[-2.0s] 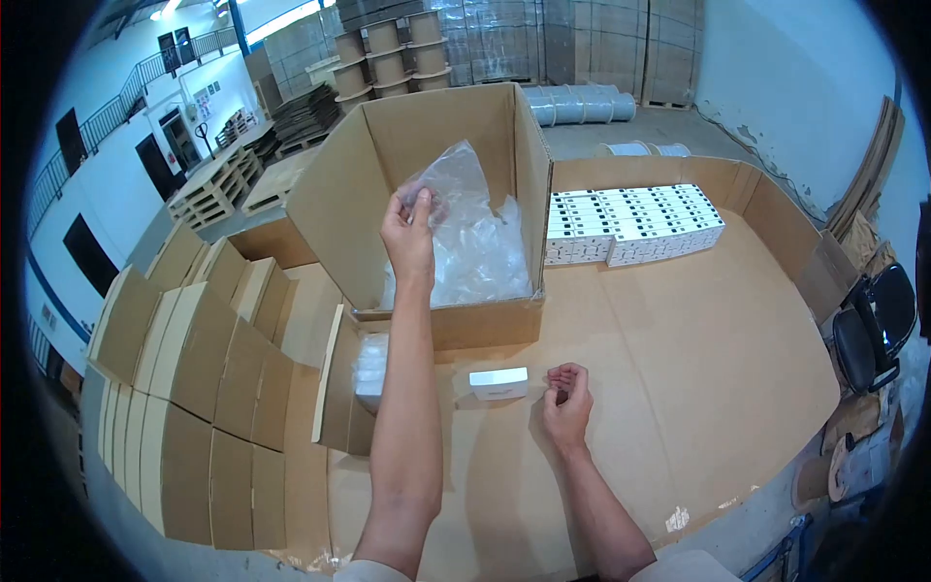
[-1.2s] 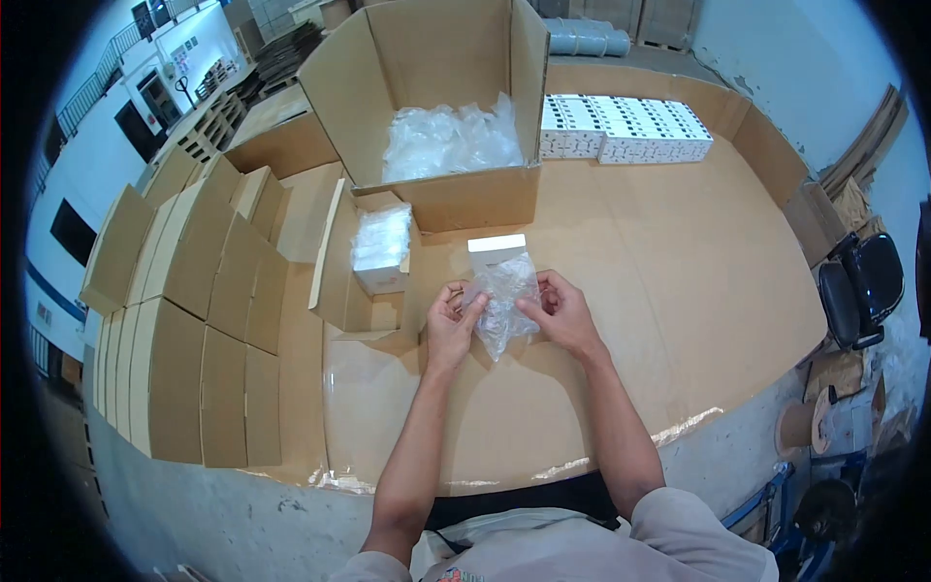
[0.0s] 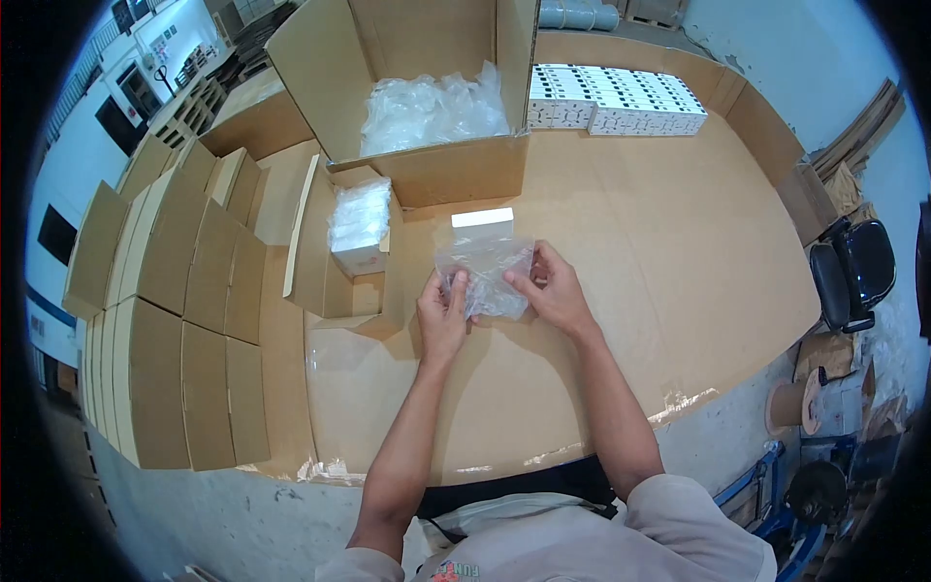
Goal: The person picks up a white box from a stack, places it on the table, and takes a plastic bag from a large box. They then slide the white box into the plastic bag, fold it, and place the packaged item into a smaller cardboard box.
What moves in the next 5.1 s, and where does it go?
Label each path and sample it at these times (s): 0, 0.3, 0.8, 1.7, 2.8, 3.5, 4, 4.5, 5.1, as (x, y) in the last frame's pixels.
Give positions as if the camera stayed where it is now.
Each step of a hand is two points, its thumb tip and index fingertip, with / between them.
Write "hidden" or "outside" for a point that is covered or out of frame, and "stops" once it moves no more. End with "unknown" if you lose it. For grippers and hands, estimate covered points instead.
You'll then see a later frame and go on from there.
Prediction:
clear plastic bag: (487, 275) (480, 274) (483, 277) (490, 293) (493, 298) (488, 304) (486, 303) (492, 279) (493, 281)
small white box: (483, 226) (483, 226) (483, 226) (483, 226) (483, 226) (483, 226) (483, 226) (483, 226) (494, 202)
left hand: (462, 274)/(467, 274) (442, 267)/(451, 277) (444, 268)/(448, 281) (453, 268)/(456, 272) (495, 289)/(483, 281) (491, 287)/(476, 284) (504, 303)/(488, 292) (499, 295)/(482, 284) (499, 296)/(479, 279)
right hand: (511, 267)/(517, 261) (504, 303)/(510, 291) (516, 312)/(519, 290) (522, 256)/(520, 262) (502, 274)/(500, 251) (485, 285)/(491, 275) (477, 269)/(474, 264) (514, 220)/(509, 199) (524, 214)/(530, 195)

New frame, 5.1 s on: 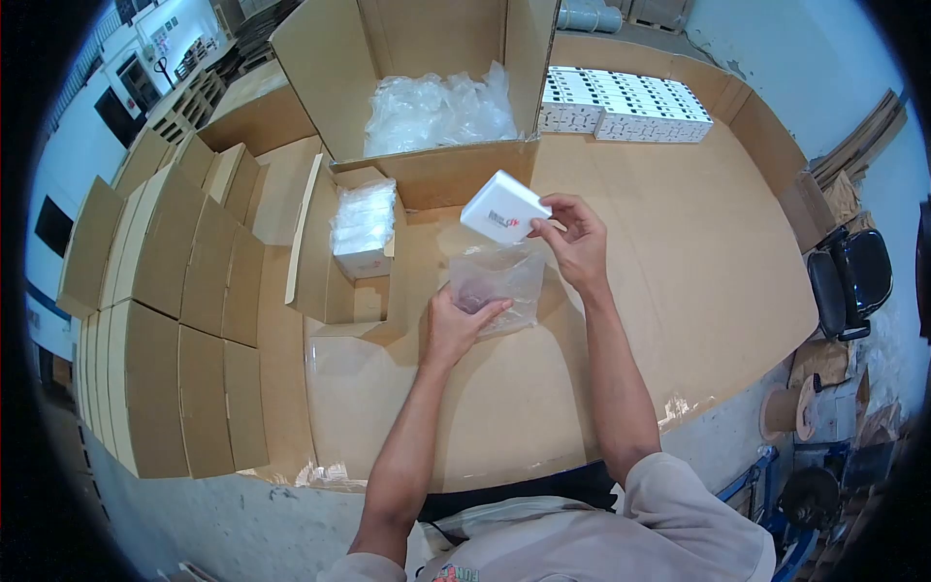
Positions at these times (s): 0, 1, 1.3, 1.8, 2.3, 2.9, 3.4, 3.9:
clear plastic bag: (499, 288) (494, 296) (495, 297) (482, 297) (485, 286) (486, 274) stops
small white box: (503, 208) (501, 248) (503, 258) (486, 259) (489, 283) stops
left hand: (505, 303)/(485, 286) (502, 304)/(481, 284) (490, 285)/(482, 275) (469, 271)/(468, 268) (471, 272)/(471, 270) (463, 273)/(459, 259) (471, 284)/(466, 273) (461, 269)/(457, 277)
right hand: (533, 222)/(540, 202) (533, 239)/(536, 226) (530, 244)/(531, 232) (512, 265)/(509, 234) (513, 267)/(511, 257) (516, 253)/(513, 232) (517, 275)/(508, 264) (513, 260)/(527, 263)

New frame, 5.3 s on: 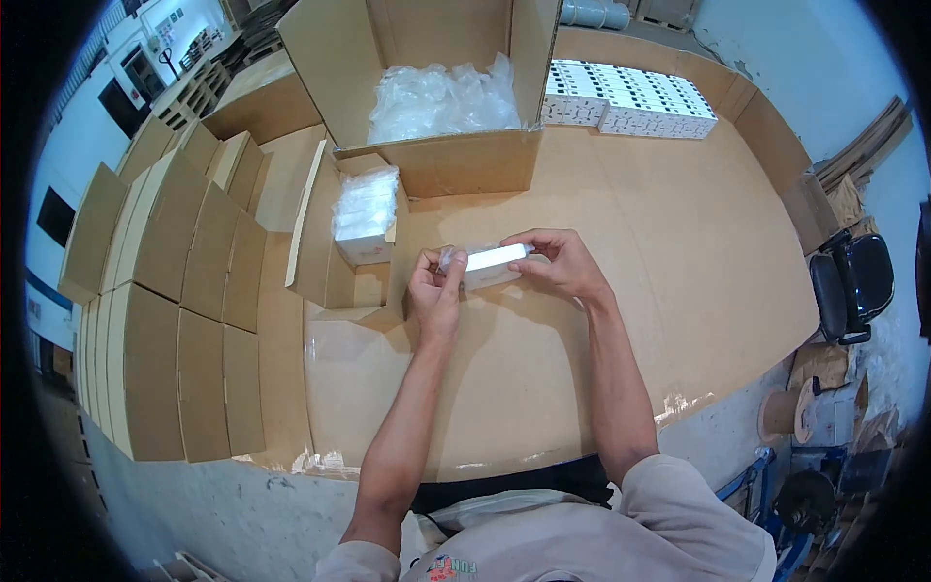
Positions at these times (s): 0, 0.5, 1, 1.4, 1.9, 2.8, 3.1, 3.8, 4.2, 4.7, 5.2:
clear plastic bag: (487, 266) (499, 263) (490, 264) (489, 264) (489, 265) (346, 236) (348, 235) (349, 245) (351, 251) (359, 257) (362, 250)
small white box: (492, 266) (502, 262) (491, 264) (491, 264) (492, 266) (351, 235) (355, 233) (352, 247) (354, 253) (360, 259) (364, 255)
left hand: (458, 254)/(448, 260) (487, 276)/(484, 263) (487, 271)/(470, 247) (481, 264)/(469, 243) (471, 275)/(461, 247) (437, 411)/(417, 381) (436, 412)/(415, 379) (435, 412)/(414, 378) (435, 411)/(415, 380) (436, 411)/(415, 379) (466, 392)/(452, 357)
right hand: (511, 266)/(502, 246) (512, 266)/(503, 246) (512, 268)/(503, 241) (517, 266)/(509, 244) (517, 267)/(508, 248) (379, 240)/(373, 213) (383, 238)/(376, 212) (386, 239)/(364, 229) (380, 248)/(360, 240) (382, 253)/(373, 240) (421, 249)/(413, 197)

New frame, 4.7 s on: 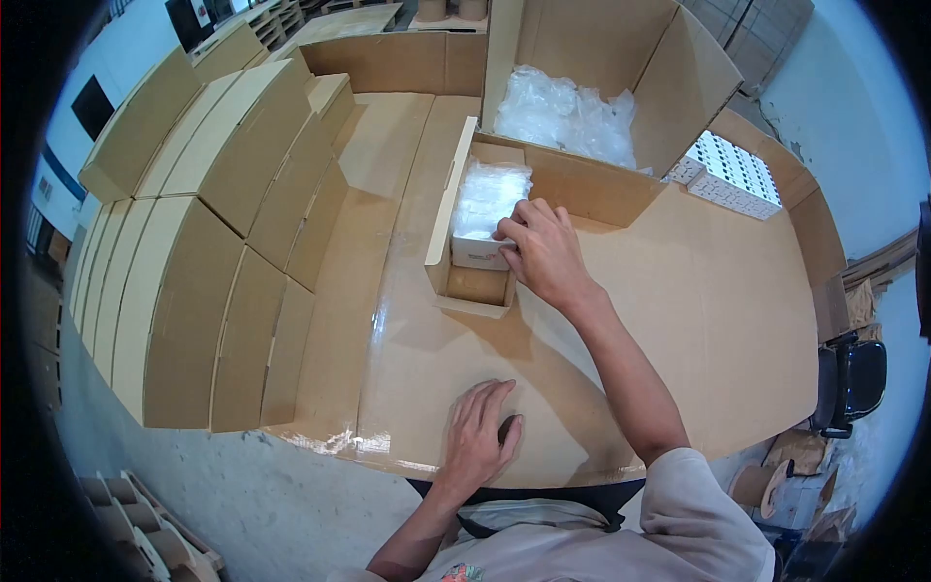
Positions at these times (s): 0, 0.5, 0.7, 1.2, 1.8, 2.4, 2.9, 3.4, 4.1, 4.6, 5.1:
small white box: (704, 186) (704, 186) (704, 186) (704, 186) (710, 189) (705, 198) (657, 248) (600, 242) (596, 251) stops
left hand: (518, 419)/(509, 385) (549, 405)/(549, 371) (587, 348)/(587, 314) (608, 269)/(605, 244) (607, 266)/(608, 244) (606, 266)/(603, 244) (595, 261)/(587, 240) (576, 242)/(576, 230) (573, 261)/(570, 237) (578, 261)/(571, 233) (617, 151)/(607, 135)
right hand: (507, 252)/(503, 237) (560, 263)/(570, 211) (631, 272)/(644, 232) (700, 240)/(717, 212) (722, 202)/(728, 184) (721, 206)/(727, 192) (677, 251)/(688, 237) (627, 261)/(635, 241) (617, 268)/(646, 230) (621, 273)/(645, 231) (640, 275)/(656, 244)

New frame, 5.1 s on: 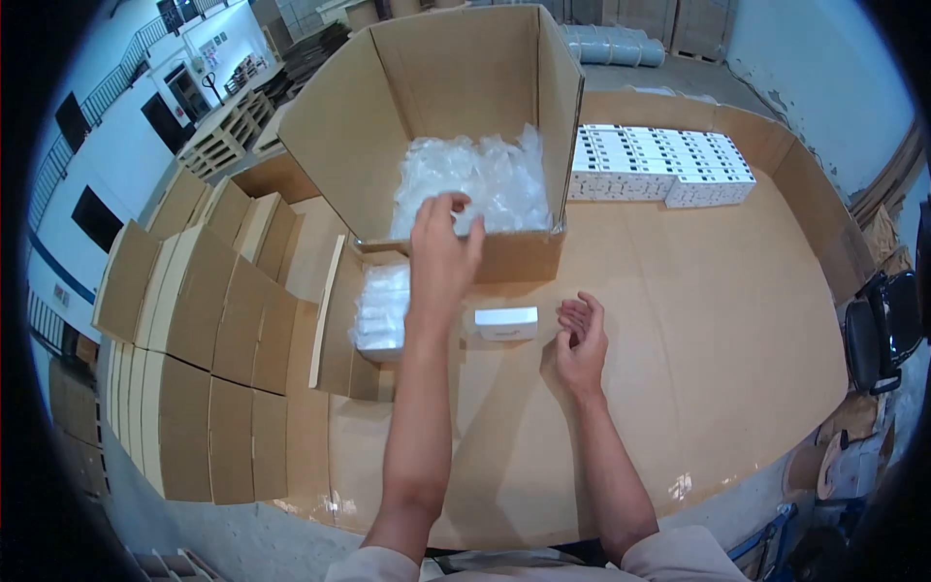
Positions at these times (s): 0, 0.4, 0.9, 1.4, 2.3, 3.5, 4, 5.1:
clear plastic bag: hidden (452, 169) (447, 168) (432, 187) (518, 364) (502, 395) (508, 400) (496, 382)
left hand: (478, 223)/(464, 209) (454, 190)/(450, 170) (423, 165)/(419, 135) (389, 188)/(395, 180) (472, 371)/(477, 365) (465, 369)/(463, 366) (477, 373)/(471, 367) (442, 363)/(452, 360)
right hand: (569, 331)/(579, 294) (569, 329)/(575, 298) (568, 329)/(575, 299) (570, 325)/(577, 301) (557, 347)/(559, 346) (536, 369)/(542, 352) (529, 381)/(534, 368) (531, 409)/(532, 394)

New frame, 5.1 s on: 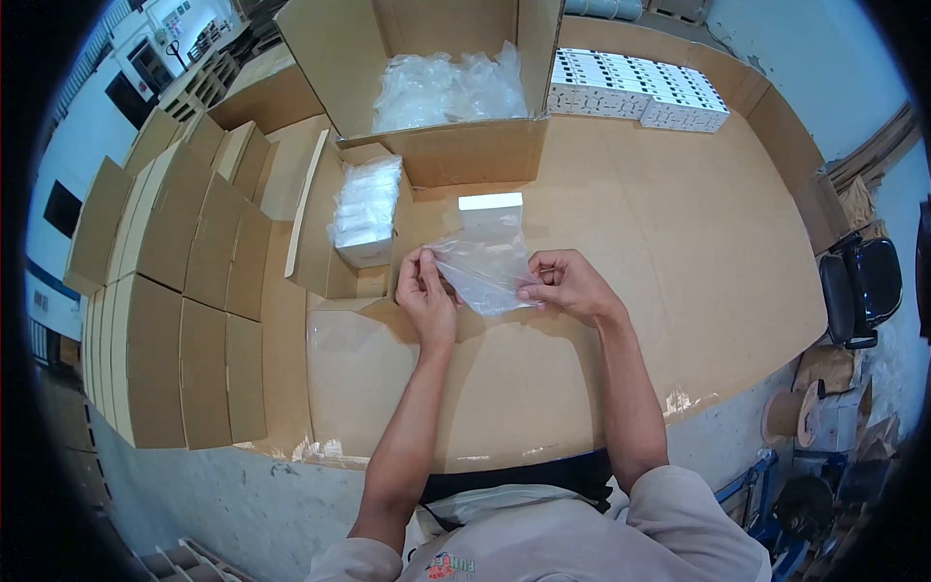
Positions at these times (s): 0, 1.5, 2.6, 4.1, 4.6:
clear plastic bag: (483, 271) (498, 267) (493, 281) (498, 296) (499, 299)
left hand: (426, 251)/(436, 251) (463, 257)/(467, 258) (496, 277)/(487, 266) (507, 286)/(495, 271) (514, 307)/(499, 284)
right hand: (521, 300)/(520, 285) (540, 246)/(537, 238) (539, 239)/(535, 243) (513, 283)/(515, 267) (497, 276)/(496, 270)

